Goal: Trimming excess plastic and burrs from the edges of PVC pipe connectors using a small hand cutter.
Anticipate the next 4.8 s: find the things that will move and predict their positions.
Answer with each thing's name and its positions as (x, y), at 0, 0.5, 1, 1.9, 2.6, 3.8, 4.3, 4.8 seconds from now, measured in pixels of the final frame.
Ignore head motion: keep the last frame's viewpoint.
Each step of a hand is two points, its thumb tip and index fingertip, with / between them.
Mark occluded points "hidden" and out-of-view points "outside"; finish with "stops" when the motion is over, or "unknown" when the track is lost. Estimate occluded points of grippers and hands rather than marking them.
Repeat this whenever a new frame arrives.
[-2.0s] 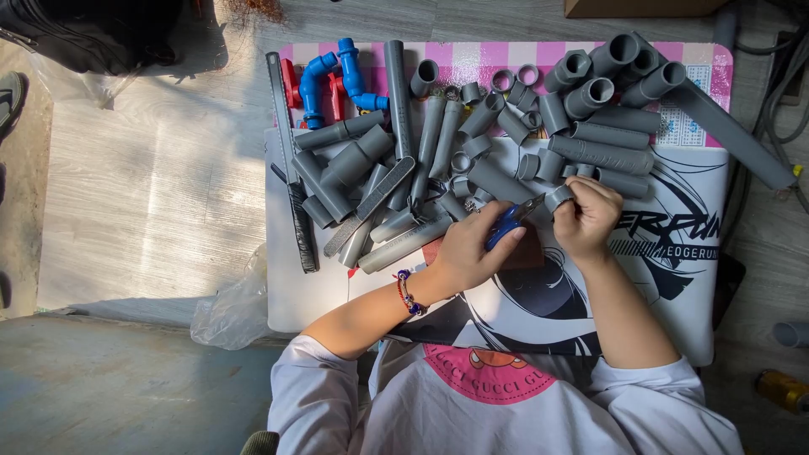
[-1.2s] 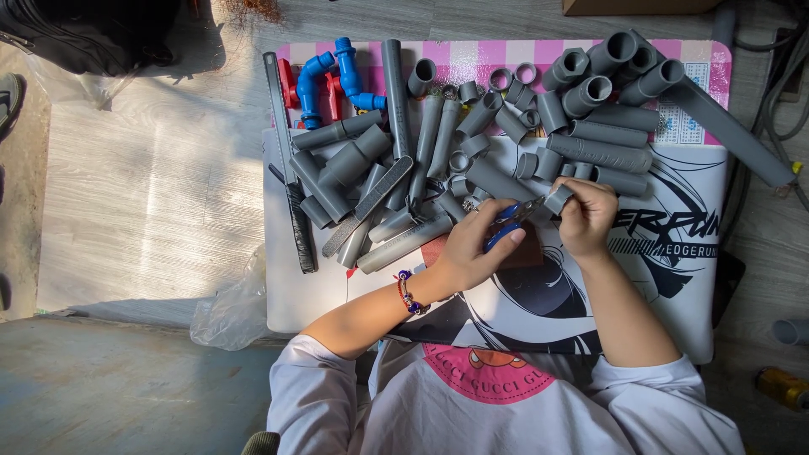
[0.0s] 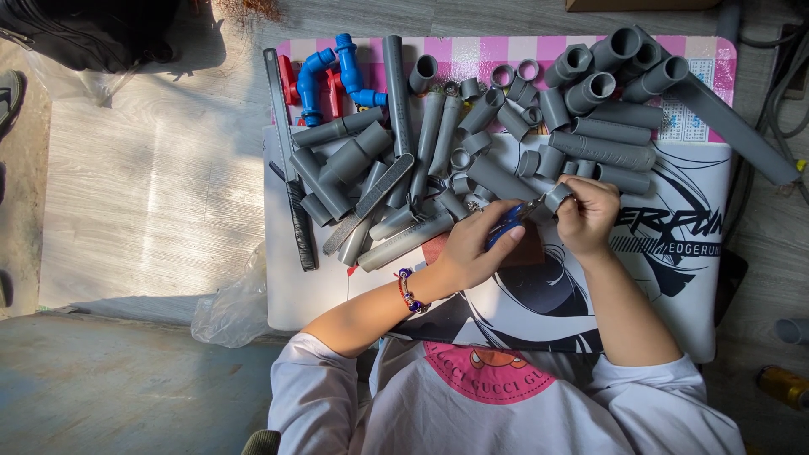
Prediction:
right hand: (563, 196)/(561, 212) (562, 198)/(560, 212) (560, 195)/(551, 203) (562, 190)/(542, 199) (557, 185)/(551, 208) stops

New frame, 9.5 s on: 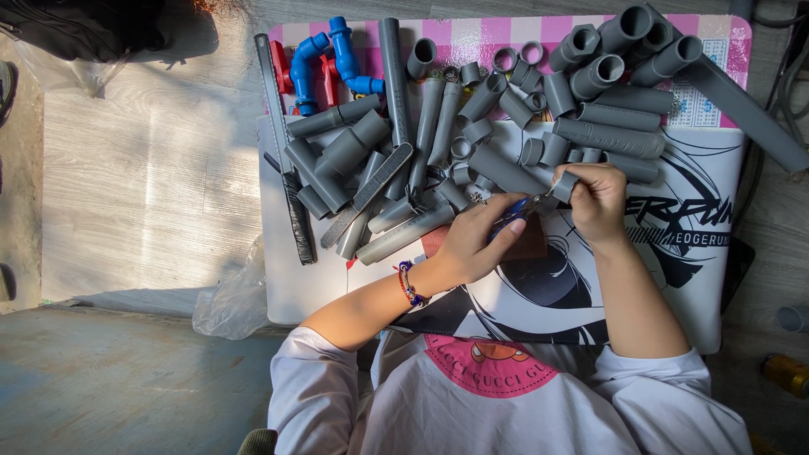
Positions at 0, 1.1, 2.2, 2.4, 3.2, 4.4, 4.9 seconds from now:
right hand: (568, 181)/(550, 191) (559, 162)/(564, 197) (563, 177)/(557, 198) (561, 174)/(562, 199) (565, 172)/(562, 196) (563, 180)/(553, 201) (555, 174)/(559, 200)

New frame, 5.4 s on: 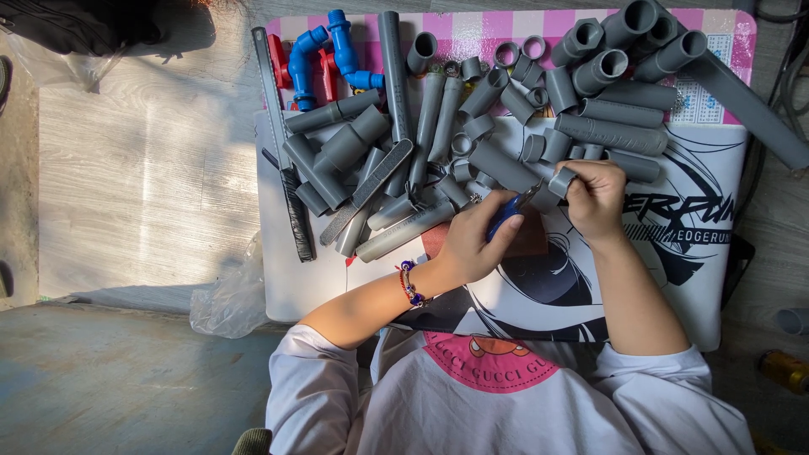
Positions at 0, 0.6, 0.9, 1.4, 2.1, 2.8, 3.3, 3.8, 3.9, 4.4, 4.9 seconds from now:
left hand: (518, 222)/(521, 199) (523, 223)/(525, 192) (522, 225)/(526, 195) (524, 226)/(527, 195) (524, 229)/(527, 197) (524, 223)/(518, 198) (522, 216)/(510, 196) (520, 214)/(507, 196) (520, 215)/(507, 195) (517, 215)/(502, 197) (514, 214)/(501, 196)

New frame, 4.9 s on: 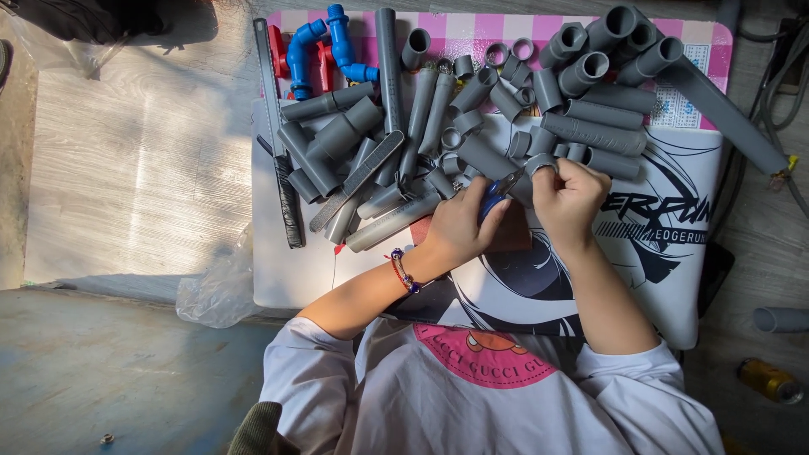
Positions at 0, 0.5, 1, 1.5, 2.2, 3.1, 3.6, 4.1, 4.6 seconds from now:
blue-handled hand cutter: (496, 193) (483, 198) (491, 201) (494, 199) (491, 200) (487, 202) (494, 212) stops
left hand: (505, 205)/(492, 189) (506, 218)/(498, 190) (508, 216)/(504, 184) (508, 215)/(502, 181) (508, 215)/(502, 183) (509, 219)/(499, 197) (513, 233)/(511, 191) (511, 232)/(508, 190) (509, 226)/(507, 191)
right hand: (554, 161)/(551, 199) (547, 157)/(547, 193) (537, 158)/(545, 196) (536, 160)/(542, 201) (540, 162)/(551, 201) (547, 160)/(553, 198) (541, 168)/(549, 202) (541, 174)/(543, 200) (538, 167)/(544, 201)

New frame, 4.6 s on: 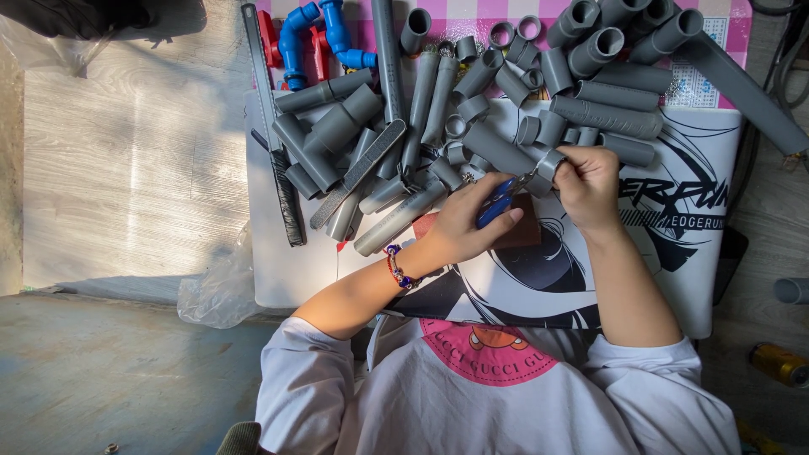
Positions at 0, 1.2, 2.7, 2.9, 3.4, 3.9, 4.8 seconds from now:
blue-handled hand cutter: (501, 200) (492, 196) (477, 193) (472, 192) (484, 196) (486, 197) (506, 187)
short gray PVC connector ring: (550, 164) (538, 162) (517, 176) (517, 176) (517, 176) (517, 176) (586, 167)
left hand: (517, 218)/(514, 180) (506, 213)/(503, 200) (509, 201)/(499, 180) (502, 198)/(494, 178) (513, 199)/(508, 183) (514, 202)/(510, 184) (513, 206)/(524, 182)
right hand: (546, 154)/(553, 190) (549, 152)/(558, 188) (696, 273)/(708, 256) (703, 281)/(724, 270) (716, 287)/(724, 271) outside (590, 184)/(599, 151)

